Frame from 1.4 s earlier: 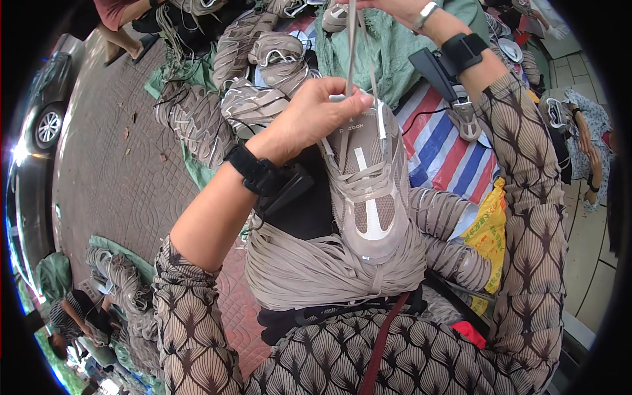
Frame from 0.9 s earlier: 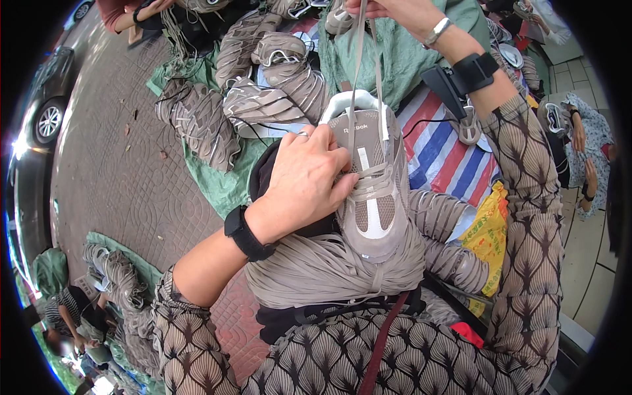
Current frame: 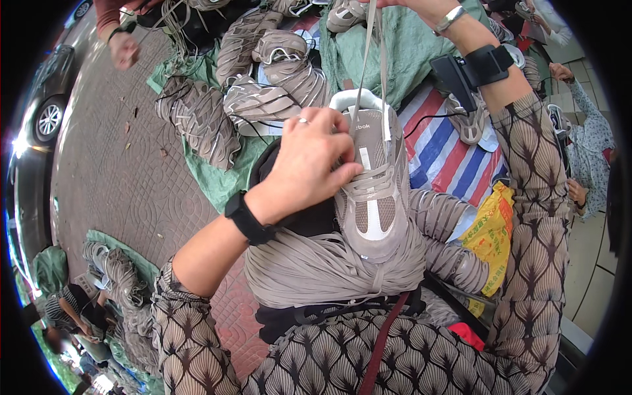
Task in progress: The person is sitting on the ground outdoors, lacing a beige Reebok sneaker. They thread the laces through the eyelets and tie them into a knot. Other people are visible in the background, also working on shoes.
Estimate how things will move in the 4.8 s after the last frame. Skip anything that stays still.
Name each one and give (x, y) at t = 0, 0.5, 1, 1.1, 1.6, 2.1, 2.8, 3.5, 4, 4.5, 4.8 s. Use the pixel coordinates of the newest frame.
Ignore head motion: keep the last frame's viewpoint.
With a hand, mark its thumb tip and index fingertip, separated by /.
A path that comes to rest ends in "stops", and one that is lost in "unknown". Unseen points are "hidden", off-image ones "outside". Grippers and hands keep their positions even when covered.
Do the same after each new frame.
left hand: (352, 170)/(342, 158) (353, 173)/(363, 160) (339, 166)/(346, 143) (325, 149)/(323, 118) (342, 36)/(366, 63) (136, 73)/(161, 59) (203, 140)/(211, 136) (308, 158)/(313, 138) (322, 172)/(319, 175) (336, 165)/(327, 168) (336, 164)/(344, 150)
right hand: outside outside outside outside outside/(386, 7) (542, 68)/(549, 93) (508, 126)/(500, 123) (406, 154)/(410, 156) (396, 156)/(404, 158) (397, 160)/(402, 159) (404, 152)/(389, 135)

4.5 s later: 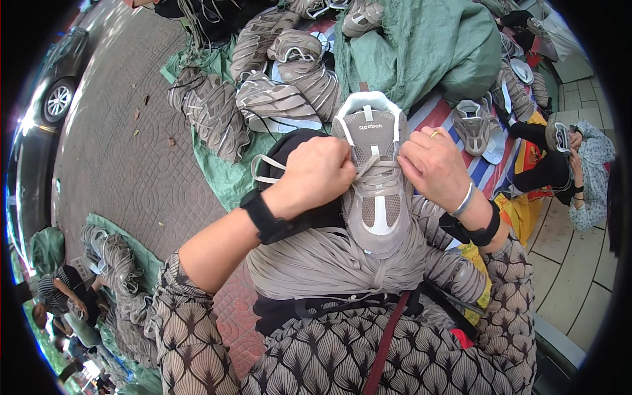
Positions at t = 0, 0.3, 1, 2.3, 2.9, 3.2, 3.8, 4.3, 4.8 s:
beige flat shoelace: (374, 168) (379, 168) (378, 166) (369, 167) (374, 166) (375, 167) (374, 169) (387, 168) (396, 172)
left hand: (346, 161)/(337, 164) (347, 160)/(356, 146) (361, 101)/(357, 103) (341, 52)/(333, 42) (349, 169)/(343, 160) (353, 169)/(347, 155) (334, 177)/(334, 166) (363, 170)/(370, 158) (391, 167)/(389, 156)
right hand: (405, 160)/(409, 159) (412, 153)/(399, 135) (381, 59)/(377, 64) (389, 5)/(380, 15) (411, 0)/(398, 10) (412, 1)/(398, 11) outside/(400, 8) (424, 1)/(408, 4) outside

